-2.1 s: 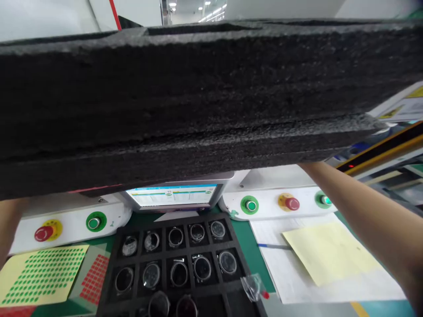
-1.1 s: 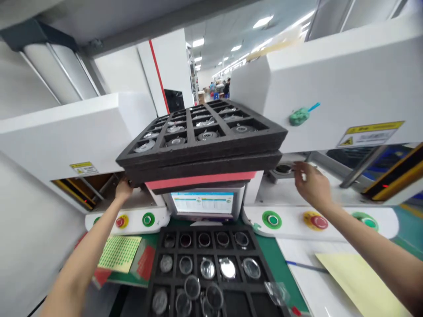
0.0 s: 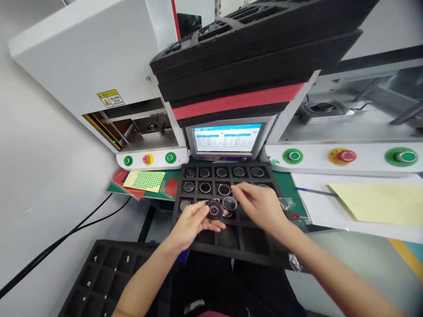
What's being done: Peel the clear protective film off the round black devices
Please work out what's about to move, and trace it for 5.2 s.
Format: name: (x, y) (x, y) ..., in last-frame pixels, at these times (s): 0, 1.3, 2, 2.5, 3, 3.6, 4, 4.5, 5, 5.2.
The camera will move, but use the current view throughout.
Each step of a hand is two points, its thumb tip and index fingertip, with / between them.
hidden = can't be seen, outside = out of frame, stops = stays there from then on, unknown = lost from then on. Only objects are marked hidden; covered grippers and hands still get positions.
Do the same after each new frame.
round black smartwatch body: (213, 210) (248, 285) (252, 294) (253, 283) (223, 228) (236, 246) (239, 252) (248, 261) (252, 255) (255, 210)
clear protective film: (286, 203) (286, 203) (286, 203) (286, 203) (286, 203) (294, 226) (263, 274) (250, 269) (252, 261) (258, 212)
left hand: (213, 207)/(222, 205) (246, 284)/(260, 277) (249, 294)/(265, 287) (253, 286)/(266, 276) (230, 233)/(236, 226) (241, 242)/(240, 242) (245, 249)/(245, 254) (254, 269)/(255, 249) (254, 250)/(256, 252) (259, 218)/(262, 215)
right hand: (228, 187)/(231, 194) (258, 283)/(261, 284) (263, 292)/(266, 302) (270, 284)/(267, 288) (300, 269)/(298, 275) (297, 227)/(323, 225) (269, 270)/(286, 263) (259, 265)/(271, 253) (280, 255)/(300, 252) (304, 267)/(329, 265)

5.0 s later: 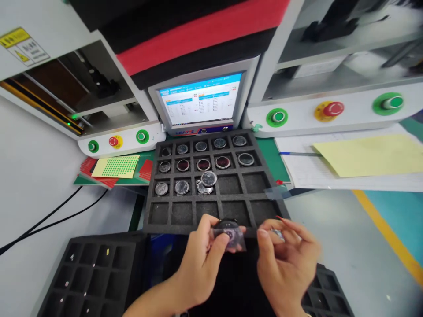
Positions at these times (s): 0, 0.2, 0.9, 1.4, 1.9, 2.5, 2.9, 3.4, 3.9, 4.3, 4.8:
round black smartwatch body: (227, 232) (231, 182) stops
round black smartwatch body: (209, 179) (209, 178) (210, 176) (239, 226) (229, 257) (225, 264) (227, 262) (234, 257) (206, 215) (225, 226) (231, 233)
clear protective film: (229, 238) (239, 183) hidden hidden hidden hidden hidden hidden hidden hidden hidden
clear protective film: hidden hidden (278, 192) (278, 192) (278, 192) (278, 192) (278, 192) (278, 192) (278, 192) (287, 188) (258, 251)
left hand: (227, 228)/(231, 230) (234, 190)/(239, 186) (209, 182)/(211, 169) (237, 222)/(245, 227) (239, 267)/(241, 255) (231, 269)/(240, 262) (232, 268)/(240, 258) (239, 265)/(247, 252) (214, 217)/(214, 216) (229, 225)/(232, 228) (235, 229)/(242, 232)
right hand: (258, 229)/(279, 222) (284, 239)/(314, 233) (309, 230)/(305, 224) (292, 243)/(286, 247) (248, 269)/(262, 263) (245, 273)/(257, 261) (245, 273)/(256, 270) (256, 279)/(271, 287) unknown

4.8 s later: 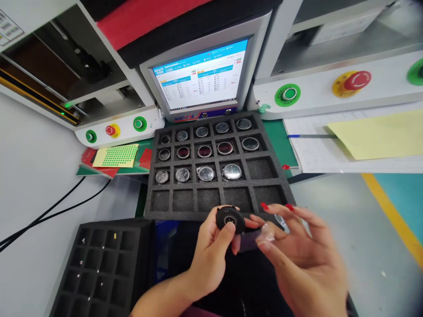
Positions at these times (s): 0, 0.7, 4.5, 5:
round black smartwatch body: (230, 220) (235, 230) hidden (258, 172)
clear protective film: (258, 237) (245, 232) hidden hidden
left hand: (234, 217)/(241, 219) (232, 231)/(246, 222) outside (196, 159)/(195, 150)
right hand: (261, 238)/(294, 213) (248, 237)/(284, 222) unknown

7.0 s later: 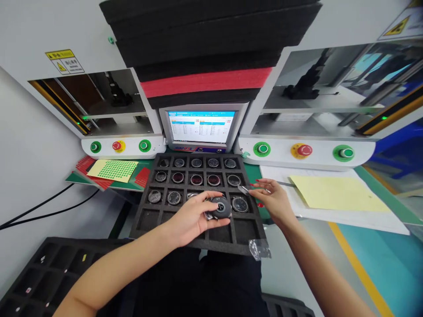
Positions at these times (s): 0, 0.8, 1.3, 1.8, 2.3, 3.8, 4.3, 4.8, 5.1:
round black smartwatch body: (221, 208) (216, 223) (223, 208) (210, 192) stops
round black smartwatch body: (209, 211) (202, 220) (192, 216) (181, 225) (186, 232) (197, 238) (197, 238) (201, 237) (203, 240)
clear protective film: hidden hidden hidden (182, 225) (189, 234) (197, 243) (198, 242) (202, 241) (203, 244)
left hand: (220, 207)/(221, 196) (219, 221)/(215, 209) (206, 213)/(200, 205) (188, 222)/(190, 224) (185, 227)/(201, 224) (194, 237)/(207, 231) (199, 237)/(212, 231) (195, 239)/(215, 234) (202, 237)/(215, 232)
right hand: (247, 188)/(259, 183) (245, 192)/(263, 180) (225, 203)/(236, 188) (206, 189)/(217, 179) (202, 241)/(201, 240) (221, 262)/(241, 245) (214, 267)/(219, 251) (212, 261)/(225, 249) (211, 257)/(221, 255)

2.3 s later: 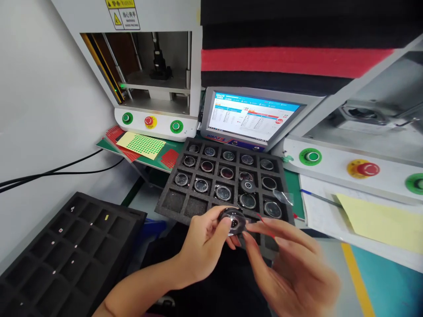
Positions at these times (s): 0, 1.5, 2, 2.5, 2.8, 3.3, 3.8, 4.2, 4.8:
round black smartwatch body: (233, 221) (245, 230) (250, 230) (254, 231) (257, 234) (257, 235) (259, 239) (255, 234) (250, 231)
clear protective film: (235, 224) (244, 235) (251, 235) (254, 236) (257, 239) (258, 240) (261, 244) (262, 247) (259, 247)
left hand: (236, 215)/(246, 217) (252, 229)/(256, 225) (255, 231)/(263, 227) (256, 232)/(265, 231) (259, 232)/(265, 229) (258, 235)/(264, 227) (256, 232)/(269, 229) (253, 230)/(261, 223) (248, 225)/(254, 221)
right hand: (249, 235)/(272, 236) (266, 260)/(320, 254) (267, 265)/(305, 255) (258, 257)/(301, 254) (260, 254)/(311, 261) (259, 260)/(290, 285) (268, 254)/(306, 258) (274, 257)/(313, 257) (270, 265)/(314, 271)

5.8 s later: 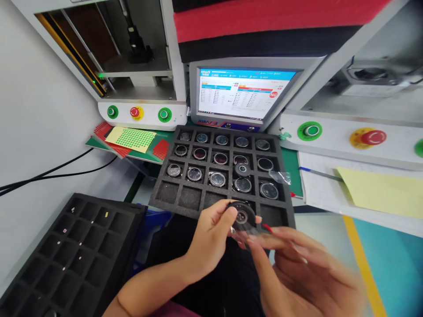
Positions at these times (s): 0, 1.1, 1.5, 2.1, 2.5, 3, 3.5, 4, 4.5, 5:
round black smartwatch body: (241, 217) (247, 217) (259, 240) (269, 252) (268, 254) (268, 253) (261, 250) (255, 249) (268, 257) (281, 263)
clear protective film: (243, 236) (295, 204) stops
left hand: (240, 205)/(250, 215) (257, 217)/(251, 215) (265, 256)/(267, 235) (288, 304)/(278, 230) (286, 298)/(280, 233) (285, 297)/(280, 233) (278, 292)/(277, 227) (271, 301)/(272, 224) (270, 248)/(278, 273) (284, 272)/(277, 276)
right hand: (249, 249)/(294, 258) (308, 241)/(350, 245) (279, 258)/(307, 260) (282, 263)/(304, 263) (280, 264)/(302, 269) (273, 260)/(297, 264) (268, 255)/(289, 261) (285, 265)/(271, 232) (278, 259)/(305, 252) (285, 267)/(316, 257)

